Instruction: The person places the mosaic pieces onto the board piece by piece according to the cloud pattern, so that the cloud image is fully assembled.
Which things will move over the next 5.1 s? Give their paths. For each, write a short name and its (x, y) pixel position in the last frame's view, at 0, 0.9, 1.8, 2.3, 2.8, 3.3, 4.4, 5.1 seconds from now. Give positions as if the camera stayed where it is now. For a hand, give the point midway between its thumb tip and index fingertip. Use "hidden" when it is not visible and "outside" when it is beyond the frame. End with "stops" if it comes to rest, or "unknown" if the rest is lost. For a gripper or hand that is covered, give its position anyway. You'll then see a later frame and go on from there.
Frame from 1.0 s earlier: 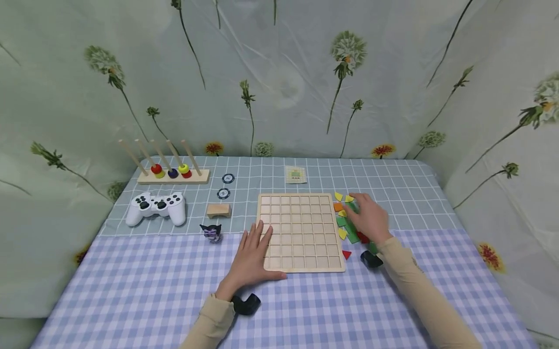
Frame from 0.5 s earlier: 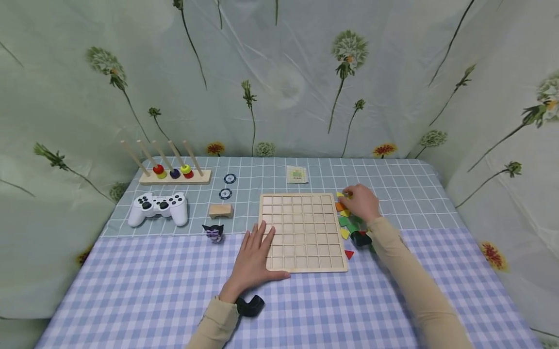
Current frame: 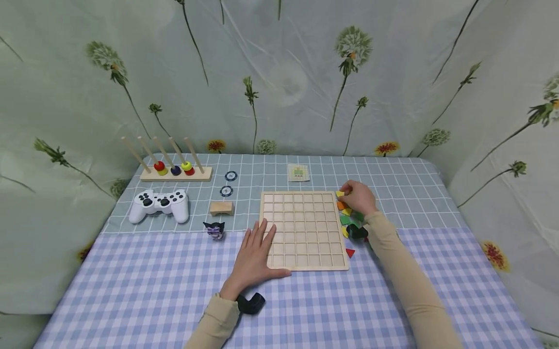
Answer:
yellow quarter-circle mosaic piece: (341, 194) (302, 199) (290, 206) stops
orange square mosaic piece: (341, 206) (341, 206) (341, 206) (341, 206) (341, 206) (341, 206) (344, 203) (299, 205)
right hand: (339, 196) (299, 200) (286, 206) (287, 206) (307, 205) (338, 203) (341, 206) (299, 205)

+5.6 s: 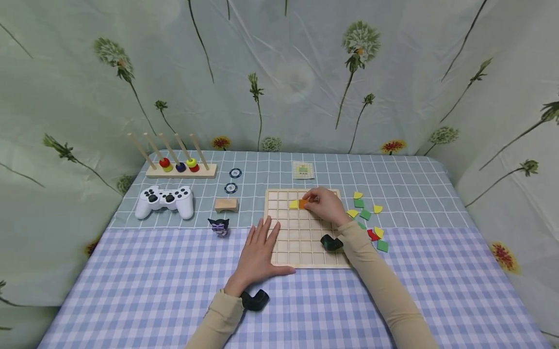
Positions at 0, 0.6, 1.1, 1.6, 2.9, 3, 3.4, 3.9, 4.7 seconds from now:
yellow quarter-circle mosaic piece: (377, 208) (377, 208) (377, 209) (376, 209) (356, 201) (346, 202) (319, 201) (312, 204) (312, 204)
right hand: (301, 203) (303, 204) (345, 198) (379, 211) (355, 205) (345, 205) (320, 203) (312, 203) (325, 204)

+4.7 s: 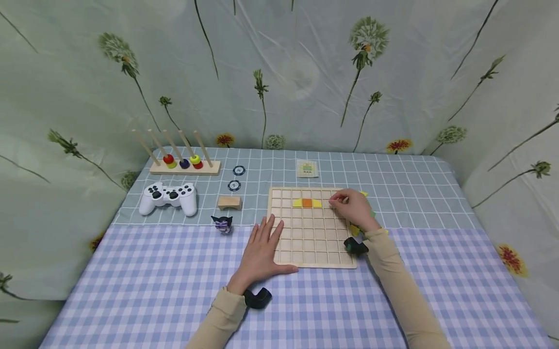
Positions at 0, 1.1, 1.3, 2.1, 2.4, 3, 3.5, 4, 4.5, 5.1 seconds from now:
yellow quarter-circle mosaic piece: hidden (357, 210) (358, 210) (308, 209) (291, 212) stops
green square mosaic piece: (362, 202) (362, 202) (362, 202) (362, 202) (362, 202) (362, 202) (362, 202) (362, 203) (362, 203) (350, 203)
right hand: (329, 203) (355, 212) (356, 212) (308, 208) (290, 210) (285, 211) (289, 211) (343, 200) (363, 204) (350, 203)

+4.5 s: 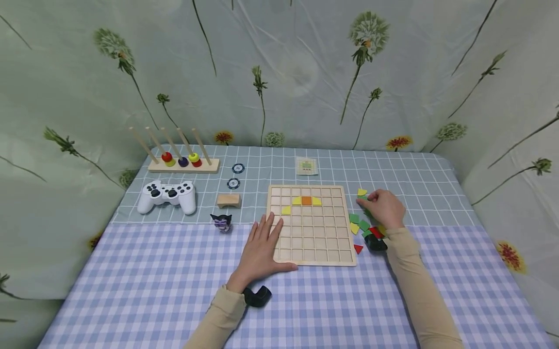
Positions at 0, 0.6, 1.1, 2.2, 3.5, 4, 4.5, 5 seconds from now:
green square mosaic piece: (362, 201) (350, 201) (318, 202) (296, 210) stops
green square mosaic piece: (354, 218) (354, 218) (354, 218) (354, 218) (354, 217) (354, 219) (352, 213) (316, 208)
right hand: (363, 202) (350, 201) (317, 200) (297, 209) (351, 219) (353, 221) (352, 217) (319, 209)

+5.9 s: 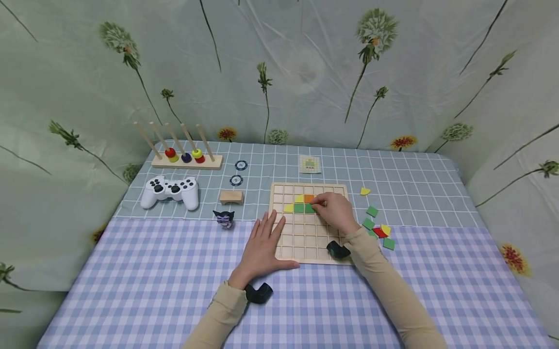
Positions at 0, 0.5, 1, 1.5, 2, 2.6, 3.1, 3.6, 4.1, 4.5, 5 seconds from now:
green square mosaic piece: (372, 211) (372, 211) (372, 211) (372, 210) (366, 211) (330, 209) (320, 209) stops
right hand: (309, 206) (313, 208) (355, 205) (373, 213) (366, 212) (331, 211) (320, 208) (319, 208) (331, 205) (361, 194) (365, 194)

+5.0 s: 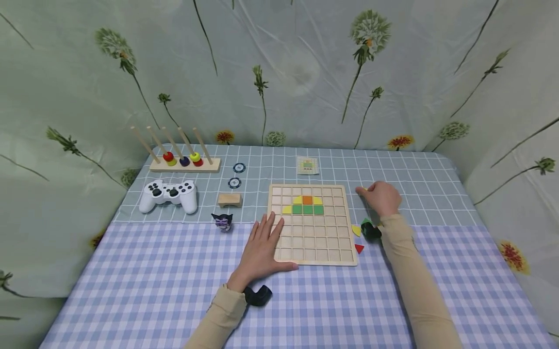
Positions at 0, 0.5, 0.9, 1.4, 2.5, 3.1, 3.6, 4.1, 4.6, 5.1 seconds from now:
yellow quarter-circle mosaic piece: (361, 190) (359, 190) (341, 201) (329, 209) stops
yellow quarter-circle mosaic piece: (356, 230) (356, 230) (356, 230) (356, 230) (356, 230) (356, 229) (356, 230) (339, 218) (296, 217) (287, 218)
right hand: (362, 194) (358, 191) (339, 202) (328, 209) (340, 216) (356, 233) (358, 233) (336, 221) (295, 218) (286, 217)

